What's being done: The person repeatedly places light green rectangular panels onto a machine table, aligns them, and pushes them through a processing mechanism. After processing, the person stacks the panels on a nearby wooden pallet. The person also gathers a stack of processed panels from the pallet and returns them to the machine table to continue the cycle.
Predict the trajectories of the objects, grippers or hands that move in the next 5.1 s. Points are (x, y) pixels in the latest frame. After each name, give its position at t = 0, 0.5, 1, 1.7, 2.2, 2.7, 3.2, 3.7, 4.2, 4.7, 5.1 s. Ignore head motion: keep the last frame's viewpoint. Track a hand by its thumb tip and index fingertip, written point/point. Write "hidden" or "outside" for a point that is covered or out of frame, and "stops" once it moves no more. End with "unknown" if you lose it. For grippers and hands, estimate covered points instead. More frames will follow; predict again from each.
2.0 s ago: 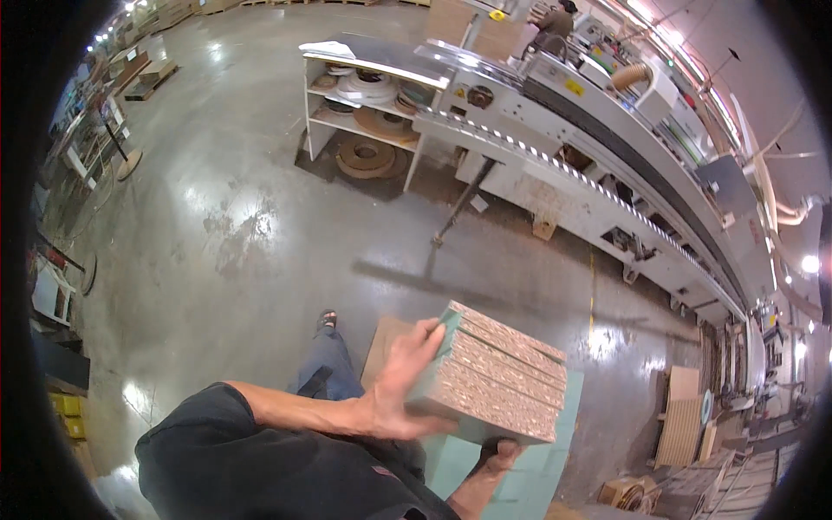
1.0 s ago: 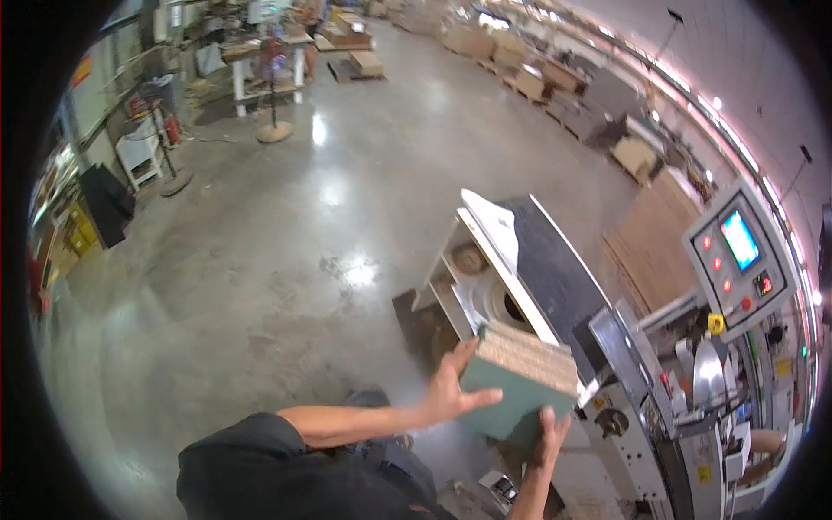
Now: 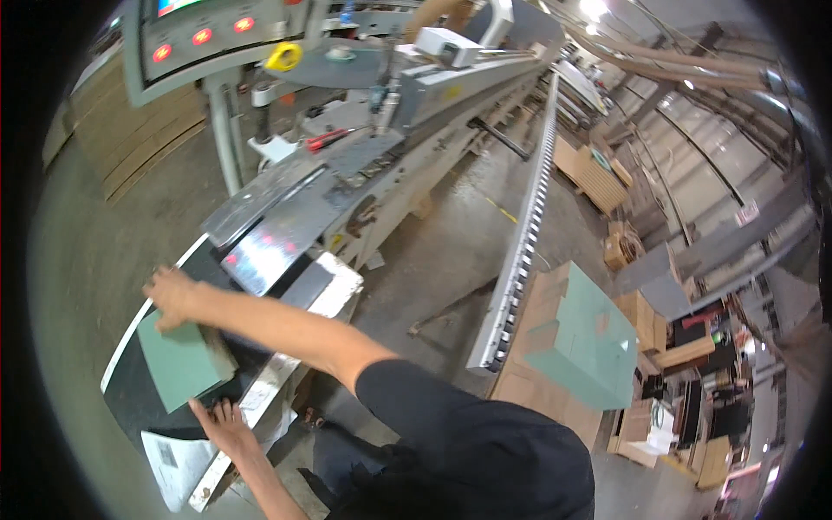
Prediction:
left hand: (195, 403)/(206, 399) (454, 414)/(454, 410) (548, 383)/(539, 380) (577, 335)/(574, 336) (578, 343)/(581, 340) (595, 343)/(598, 342) (588, 344)/(579, 343) (602, 320)/(585, 317) (602, 315)/(591, 320) (605, 317)/(594, 322) (609, 319)/(597, 324)
right hand: (163, 333)/(158, 294) (474, 433)/(462, 415) (563, 402)/(555, 401) (548, 438)/(540, 440) (570, 432)/(563, 434) (610, 422)/(603, 424) (627, 404)/(621, 406) (622, 351)/(614, 355) (621, 335)/(610, 340) (620, 340)/(609, 350) (620, 342)/(609, 349)

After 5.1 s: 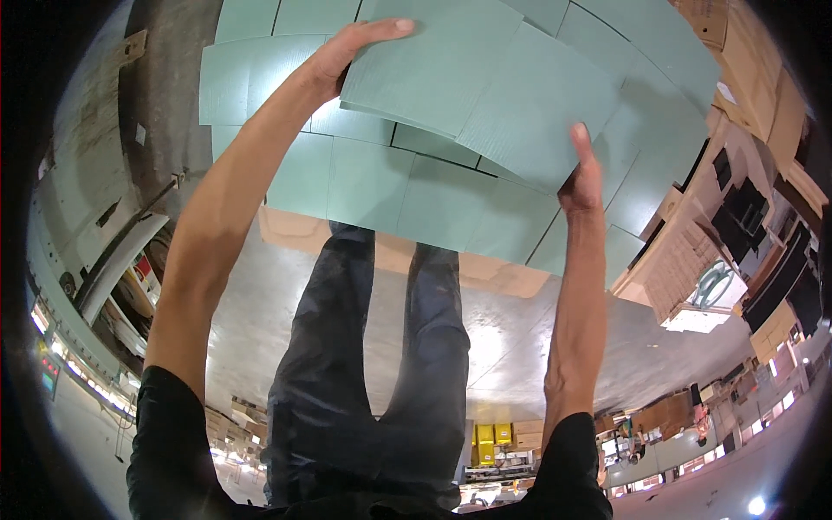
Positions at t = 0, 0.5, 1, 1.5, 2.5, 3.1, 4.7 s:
stack of green panels: (426, 65) (398, 124) (230, 466) outside (209, 469) (160, 435) (121, 377)
stack of green panels: (539, 109) (540, 163) (436, 438) outside (199, 422) (141, 402) (102, 376)
light green panel: hidden hidden hidden hidden hidden (141, 401) (99, 374)
left hand: (417, 28)/(421, 39) (382, 102)/(385, 76) (239, 461)/(223, 353) outside/(194, 474) (216, 466)/(213, 443) (167, 439)/(167, 423) (120, 379)/(121, 368)
right hand: (579, 124)/(559, 124) (570, 198)/(554, 178) (457, 473)/(471, 414) outside/(310, 463) (191, 432)/(196, 407) (133, 409)/(136, 389) (95, 383)/(95, 367)

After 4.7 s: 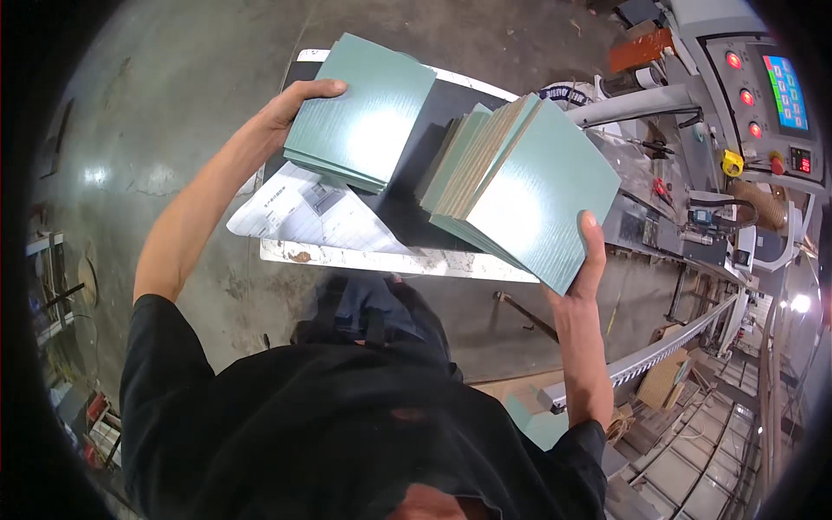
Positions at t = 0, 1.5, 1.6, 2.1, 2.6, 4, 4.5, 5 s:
stack of green panels: (358, 114) (386, 117) stops
stack of green panels: (526, 188) (509, 184) stops
light green panel: (543, 195) (657, 324) (631, 301) (628, 237) (633, 236) (671, 259) (696, 289) hidden
left hand: (345, 85)/(356, 97) (557, 328)/(550, 292) (570, 318)/(576, 276) (569, 250)/(579, 224) (570, 233)/(579, 216) (645, 253)/(651, 244) (595, 279)/(609, 268) (517, 250)/(471, 237)
right hand: (588, 215)/(559, 190) (617, 274)/(620, 250) (614, 282)/(616, 268) (607, 242)/(608, 242) (583, 250)/(601, 244) (647, 255)/(656, 254) (636, 268)/(642, 253) (556, 178)/(572, 142)

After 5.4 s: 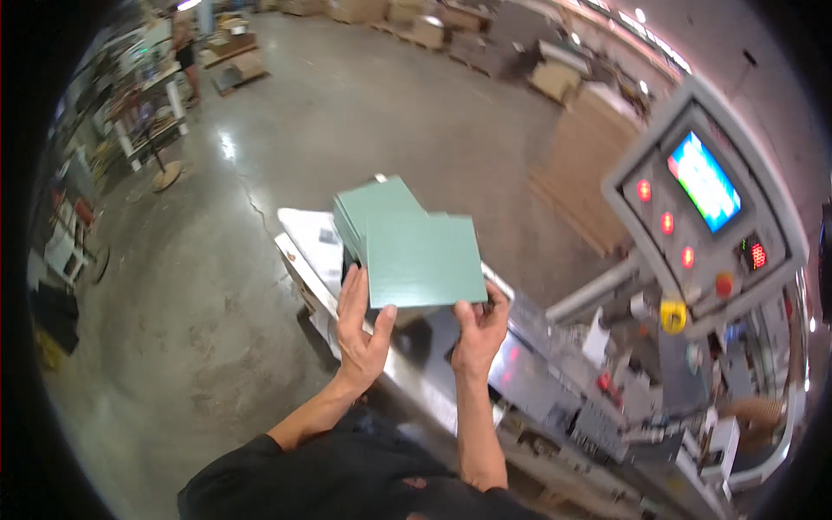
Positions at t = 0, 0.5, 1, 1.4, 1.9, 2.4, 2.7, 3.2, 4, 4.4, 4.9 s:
light green panel: (425, 260) (513, 389) (524, 374) (521, 374) (534, 382) (570, 426) (584, 448) (613, 469) hidden hidden hidden
light green panel: hidden (409, 252) (409, 252) (409, 252) (409, 252) (409, 252) (409, 252) (409, 252) (405, 255) (408, 253) (499, 373)
left hand: (392, 309)/(365, 272) (467, 400)/(476, 370) (475, 374)/(487, 358) (472, 369)/(486, 353) (484, 382)/(497, 366) (531, 424)/(547, 409) (555, 444)/(569, 432) (536, 473)/(552, 466) (378, 286)/(360, 263) (362, 278)/(349, 258) (450, 382)/(454, 352)
right hand: (462, 303)/(483, 286) (516, 424)/(531, 422) (512, 412)/(530, 418) (483, 398)/(513, 402) (499, 406)/(516, 409) (549, 445)/(557, 445) (572, 460)/(579, 459) (575, 471)/(589, 468) (450, 283)/(469, 263) (450, 284)/(456, 278) (509, 414)/(515, 408)

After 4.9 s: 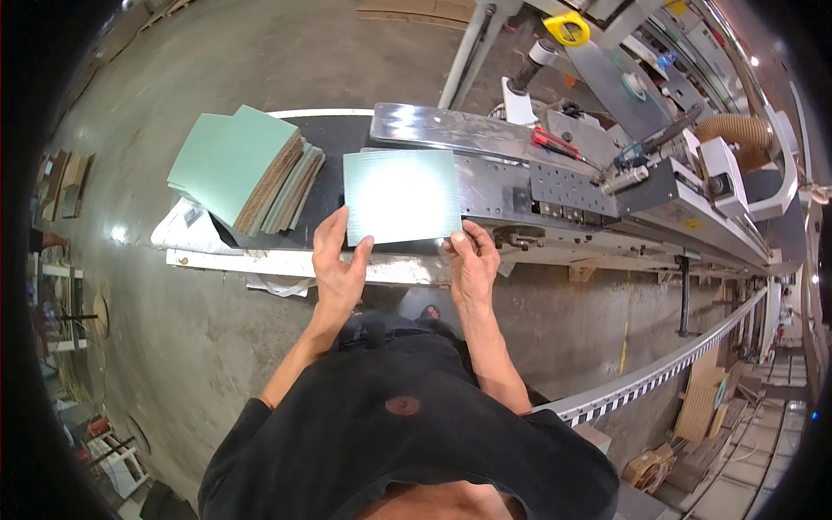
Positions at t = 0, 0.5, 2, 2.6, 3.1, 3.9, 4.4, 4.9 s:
light green panel: (402, 196) (431, 178) (534, 192) (616, 230) (727, 263) hidden hidden hidden
left hand: (369, 239)/(349, 207) (379, 211)/(377, 190) (471, 225)/(475, 201) (562, 237)/(569, 219) (520, 265)/(536, 242) (296, 246)/(264, 220) (264, 214)/(226, 198) (241, 219)/(214, 199)
right hand: (458, 231)/(462, 221) (458, 218)/(462, 215) (509, 241)/(527, 228) (588, 247)/(593, 241) (717, 269)/(786, 223) (428, 79)/(471, 7) (296, 158)/(298, 122) (287, 150)/(291, 117)

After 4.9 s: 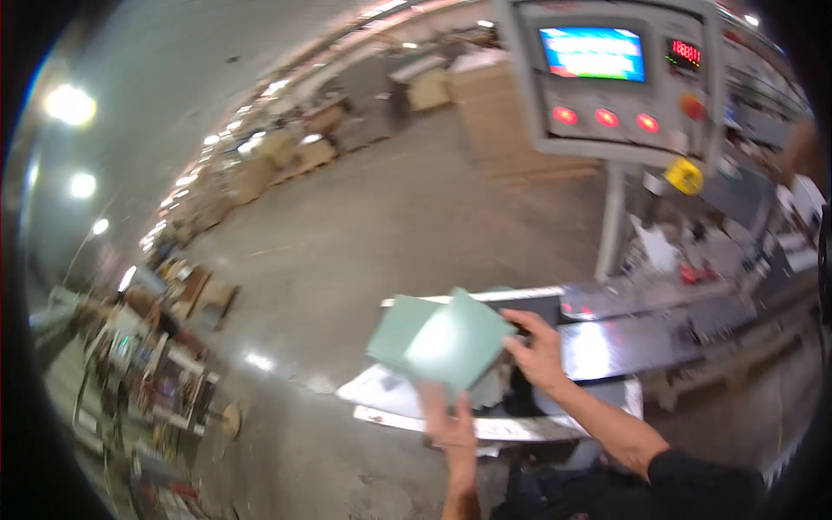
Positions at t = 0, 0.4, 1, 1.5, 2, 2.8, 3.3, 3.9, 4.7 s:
light green panel: (458, 343) (573, 344) (618, 345) (634, 343) (700, 334) (768, 325) hidden hidden hidden
light green panel: hidden (496, 336) (496, 336) (496, 336) (496, 336) (496, 336) (471, 349) (505, 350) (615, 345)
left hand: (461, 398)/(436, 381) (538, 406)/(529, 381) (574, 380)/(569, 363) (594, 379)/(589, 361) (663, 368)/(664, 351) (699, 401)/(705, 387) (446, 402)/(430, 397) (467, 408)/(454, 395) (569, 386)/(567, 365)
right hand: (507, 343)/(506, 315) (615, 367)/(618, 344) (638, 378)/(643, 370) (625, 388)/(648, 369) (691, 370)/(706, 352) (727, 365)/(732, 350) (520, 353)/(520, 324) (554, 358)/(553, 346) (635, 370)/(637, 368)

